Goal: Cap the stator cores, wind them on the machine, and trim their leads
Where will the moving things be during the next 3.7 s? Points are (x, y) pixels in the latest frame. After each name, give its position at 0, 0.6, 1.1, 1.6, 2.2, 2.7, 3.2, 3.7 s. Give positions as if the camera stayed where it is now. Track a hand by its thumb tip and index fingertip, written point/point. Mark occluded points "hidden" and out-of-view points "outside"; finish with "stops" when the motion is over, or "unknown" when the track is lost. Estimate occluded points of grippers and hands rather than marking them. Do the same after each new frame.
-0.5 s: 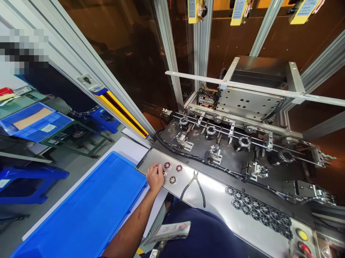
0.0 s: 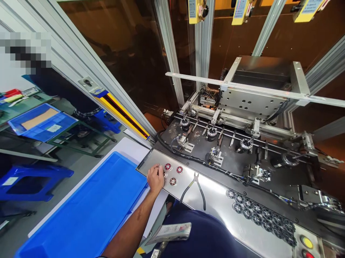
left hand: (161, 167)/(163, 171) (145, 167)/(152, 166) (148, 153)/(147, 156) (184, 131)/(185, 123) (184, 133)/(186, 124) (189, 127)/(190, 120) (209, 141)/(211, 131) (210, 142)/(213, 133)

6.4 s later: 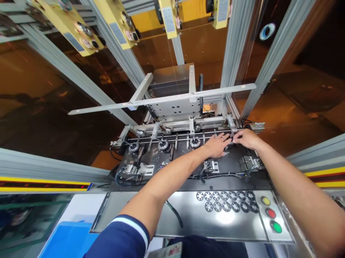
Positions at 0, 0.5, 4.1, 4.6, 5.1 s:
black-capped stator with copper windings: (124, 218) (124, 218) (124, 218) (123, 221) outside
left hand: (223, 155)/(232, 141) (224, 154)/(233, 141) outside (122, 226)/(118, 218) outside
right hand: (231, 139)/(234, 138) (230, 131)/(233, 129) unknown

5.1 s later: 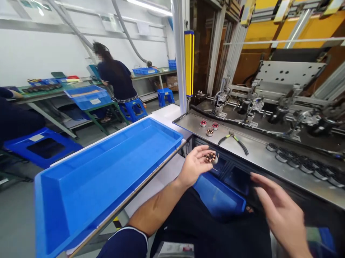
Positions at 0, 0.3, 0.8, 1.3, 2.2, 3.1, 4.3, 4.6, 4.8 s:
black-capped stator with copper windings: (211, 158) (227, 198) (234, 211) (235, 209) (233, 213) (237, 222) (237, 221) (238, 224) (239, 224)
left hand: (213, 166)/(207, 147) (228, 209)/(225, 181) (237, 224)/(234, 191) (237, 225)/(238, 190) (234, 228)/(236, 197) (245, 242)/(245, 215) (245, 243)/(244, 211) (248, 248)/(247, 218) (249, 246)/(246, 215)
right hand: (251, 187)/(247, 181) (232, 199)/(236, 218) (239, 237)/(232, 235) (249, 223)/(241, 226) (244, 221)/(246, 232) (244, 228)/(249, 223) (253, 237)/(252, 238) (253, 241)/(253, 243) (252, 241)/(252, 252)

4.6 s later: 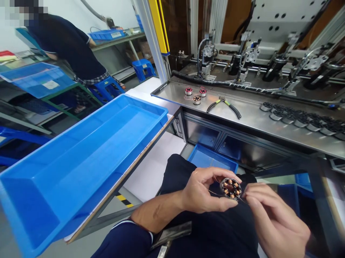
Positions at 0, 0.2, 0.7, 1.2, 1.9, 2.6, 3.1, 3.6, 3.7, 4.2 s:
black-capped stator with copper windings: (231, 188) (232, 188) (239, 194) (245, 199) (250, 194) (251, 187) (252, 199) (253, 192) (254, 197) (249, 199)
left hand: (240, 209)/(240, 181) (242, 207)/(239, 179) (248, 219)/(246, 188) (253, 235)/(250, 195) (265, 224)/(247, 185) (248, 201)/(259, 182) (248, 211)/(245, 190) (259, 222)/(250, 189) (258, 220)/(254, 186) (243, 214)/(254, 199)
right hand: (246, 201)/(246, 203) (245, 201)/(244, 212) (249, 211)/(255, 202) (258, 220)/(252, 219) (265, 202)/(261, 205) (265, 195)/(263, 199) (269, 202)/(263, 206) (262, 196)/(258, 204) (260, 190)/(255, 205) (262, 195)/(259, 203)

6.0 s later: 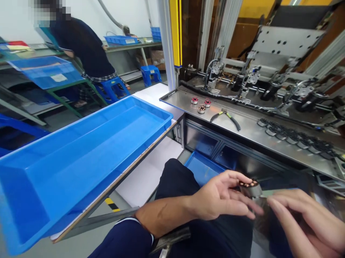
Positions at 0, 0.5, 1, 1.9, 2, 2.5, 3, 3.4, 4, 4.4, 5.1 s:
black-capped stator with copper windings: (250, 188) (255, 202) (248, 200) (243, 182) (244, 183) (249, 192) (242, 187) (239, 196) (234, 191) (232, 184) (212, 166)
left hand: (247, 214)/(248, 187) (249, 191)/(259, 206) (245, 177)/(256, 218) (245, 198)/(236, 177) (245, 199)/(236, 179) (258, 221)/(250, 183) (238, 191)/(249, 183) (241, 205)/(252, 192) (235, 200)/(246, 186) (236, 198)/(240, 177) (217, 179)/(218, 162)

